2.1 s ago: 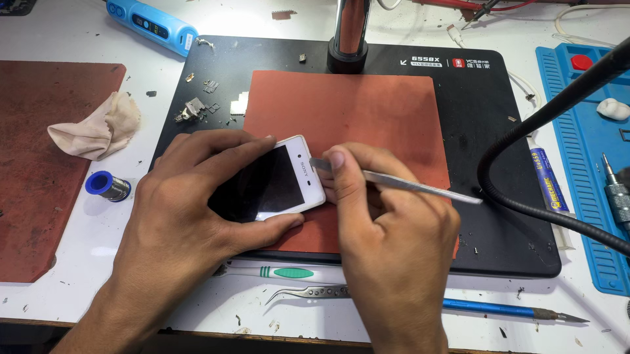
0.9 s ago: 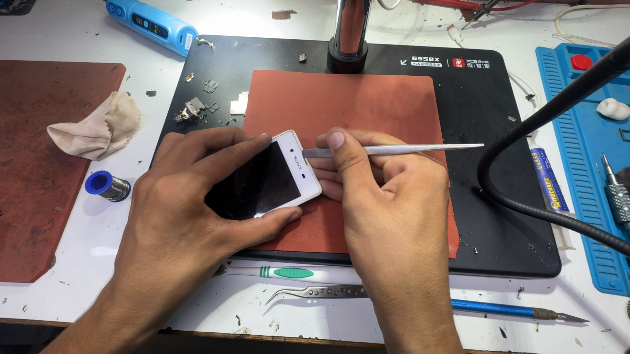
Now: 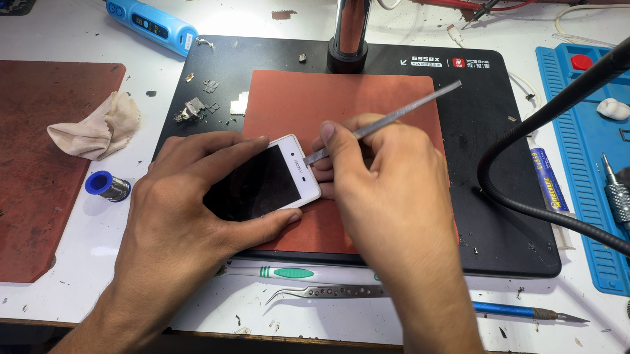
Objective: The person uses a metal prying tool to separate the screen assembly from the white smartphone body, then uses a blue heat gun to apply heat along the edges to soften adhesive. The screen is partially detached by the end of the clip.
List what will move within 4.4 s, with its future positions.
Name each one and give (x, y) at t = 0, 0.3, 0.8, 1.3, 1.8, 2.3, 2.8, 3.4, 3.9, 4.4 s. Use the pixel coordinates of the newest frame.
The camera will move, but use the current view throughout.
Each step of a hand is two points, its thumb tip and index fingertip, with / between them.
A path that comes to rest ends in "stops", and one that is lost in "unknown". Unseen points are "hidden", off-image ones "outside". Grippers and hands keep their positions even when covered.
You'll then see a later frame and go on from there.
white Sony smartphone: (249, 188) (248, 187) (239, 186) (238, 188) (227, 177) (198, 159) (184, 161) (188, 165) (197, 157) (230, 153)
flat metal prying tool: (382, 122) (371, 103) (371, 115) (369, 115) (375, 129) (333, 112) (253, 144) (246, 130) (248, 121) (278, 122)
left hand: (289, 220)/(259, 148) (288, 219)/(261, 146) (284, 221)/(253, 144) (284, 222)/(252, 147) (282, 208)/(237, 129) (237, 189)/(209, 88) (229, 196)/(213, 94) (239, 185)/(196, 94) (253, 183)/(204, 96) (269, 182)/(251, 99)
right hand: (331, 126)/(320, 148) (324, 115)/(316, 148) (333, 113)/(312, 144) (319, 120)/(302, 148) (321, 117)/(298, 136) (293, 154)/(305, 159) (269, 146)/(268, 139) (275, 145)/(256, 124) (262, 127)/(252, 126) (292, 127)/(289, 130)

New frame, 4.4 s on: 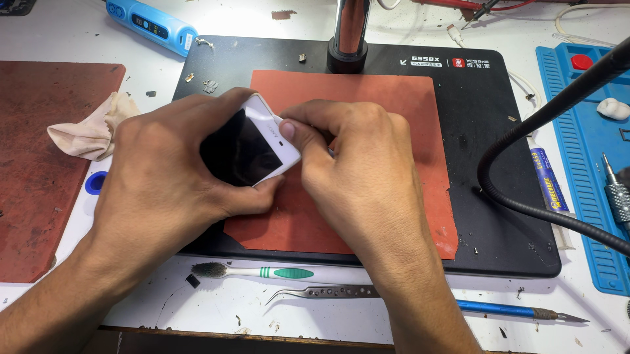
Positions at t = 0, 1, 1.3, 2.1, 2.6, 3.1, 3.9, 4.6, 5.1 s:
white Sony smartphone: (230, 151) (255, 156) (258, 159) (259, 165) (256, 139) (274, 154) (251, 166) (238, 150) (266, 99)
flat metal prying tool: (279, 121) hidden hidden hidden (305, 117) (312, 129) (304, 145) (301, 140) (346, 175)
left hand: (269, 181)/(252, 97) (291, 200)/(277, 135) (293, 201)/(281, 131) (288, 211)/(282, 136) (284, 192)/(275, 85) (297, 187)/(274, 127) (267, 216)/(277, 140) (227, 187)/(286, 123) (211, 114)/outside
right hand: (293, 126)/(290, 129) (306, 128)/(304, 129) (305, 127)/(303, 129) (303, 126)/(306, 125) (321, 123)/(329, 161) (324, 133)/(320, 147) (315, 145)/(319, 167) (314, 141)/(320, 166) (352, 186)/(342, 209)

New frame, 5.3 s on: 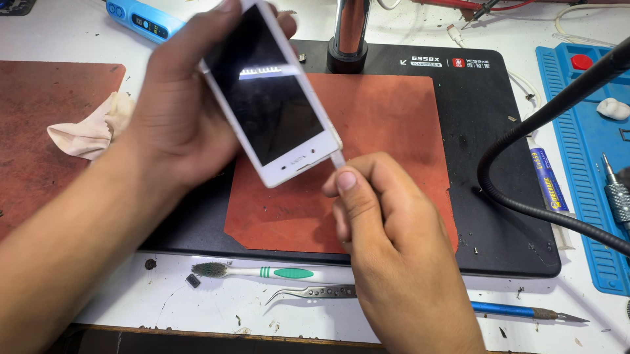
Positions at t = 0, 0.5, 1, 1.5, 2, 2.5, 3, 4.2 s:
white Sony smartphone: (266, 93) (264, 105) (269, 119) (272, 121) (273, 125) (272, 127) (274, 137) (275, 137)
flat metal prying tool: (339, 161) (327, 157) (317, 162) (318, 155) (317, 132) (314, 132) hidden hidden
left hand: (227, 6)/(262, 8) (270, 30)/(281, 31) (299, 58)/(307, 62) (301, 64)/(314, 72) (301, 68)/(321, 78) outside/(307, 23) (253, 23)/(314, 51) (251, 25)/(314, 47)
right hand: (343, 174)/(326, 197) (328, 153)/(339, 164) (331, 165)/(335, 185) (331, 152)/(332, 175) (332, 138)/(326, 144) (330, 141)/(322, 156) (326, 123)/(318, 137) (314, 85)/(309, 101)

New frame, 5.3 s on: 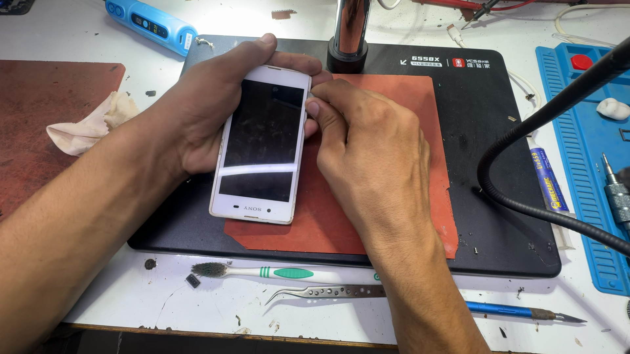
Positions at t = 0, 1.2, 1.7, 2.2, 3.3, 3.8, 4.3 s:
white Sony smartphone: (262, 143) (246, 139) (256, 138) (253, 128) (250, 177) (261, 168) (266, 163)
flat metal prying tool: hidden (335, 116) (337, 124) (342, 117) (314, 212) (320, 208) (298, 212)
left hand: (267, 36)/(315, 70) (244, 32)/(298, 55) (244, 22)/(305, 51) outside/(283, 40) (236, 234)/(252, 172) (253, 247)/(268, 162) (259, 253)/(275, 167)
right hand: (315, 100)/(316, 98) (294, 85)/(293, 85) (301, 89)/(292, 87) (300, 81)/(301, 67) (277, 228)/(286, 204) (283, 221)/(294, 205) (287, 221)/(295, 207)

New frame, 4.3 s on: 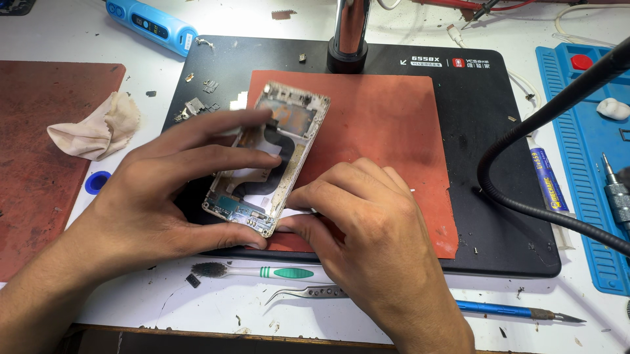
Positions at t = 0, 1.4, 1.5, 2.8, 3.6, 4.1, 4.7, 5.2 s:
white Sony smartphone: (267, 162) (224, 106) (230, 104) (261, 145) (255, 147) (254, 145) (238, 133) (230, 141)
left hand: (260, 252)/(275, 166) (218, 125)/(230, 85) (235, 63)/(238, 30) (280, 69)/(296, 95) (265, 61)/(293, 95) (269, 67)/(291, 99) (286, 153)/(272, 101) (278, 146)/(271, 112)
right hand: (288, 220)/(295, 206) (287, 129)/(296, 131) (309, 100)/(305, 110) (323, 105)/(314, 125) (315, 106)/(304, 129) (316, 110)/(310, 131) (314, 112)/(309, 119) (308, 98)/(303, 109)

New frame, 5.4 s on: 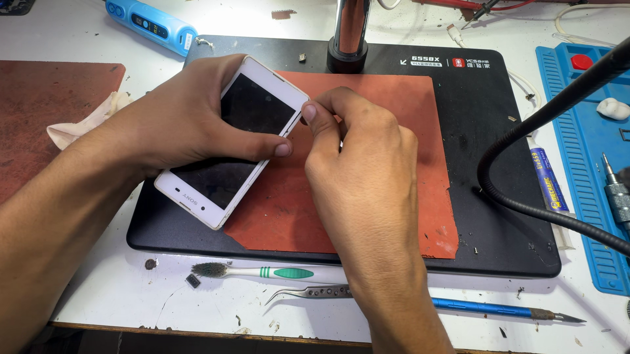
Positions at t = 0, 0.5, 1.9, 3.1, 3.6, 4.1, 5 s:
white Sony smartphone: (234, 141) (218, 131) (213, 40) (283, 131) (284, 135) (274, 134) (265, 157)
left hand: (282, 157)/(265, 118) (261, 162)/(252, 108) (209, 105)/(232, 45) (303, 65)/(275, 101) (296, 68)/(269, 107) (278, 82)/(266, 112) (276, 209)/(279, 141)
right hand: (316, 105)/(309, 122) (302, 108)/(298, 116) (345, 101)/(316, 129) (356, 166)/(345, 164) (358, 184)/(340, 167) (324, 172)/(328, 180) (330, 200)/(329, 187)

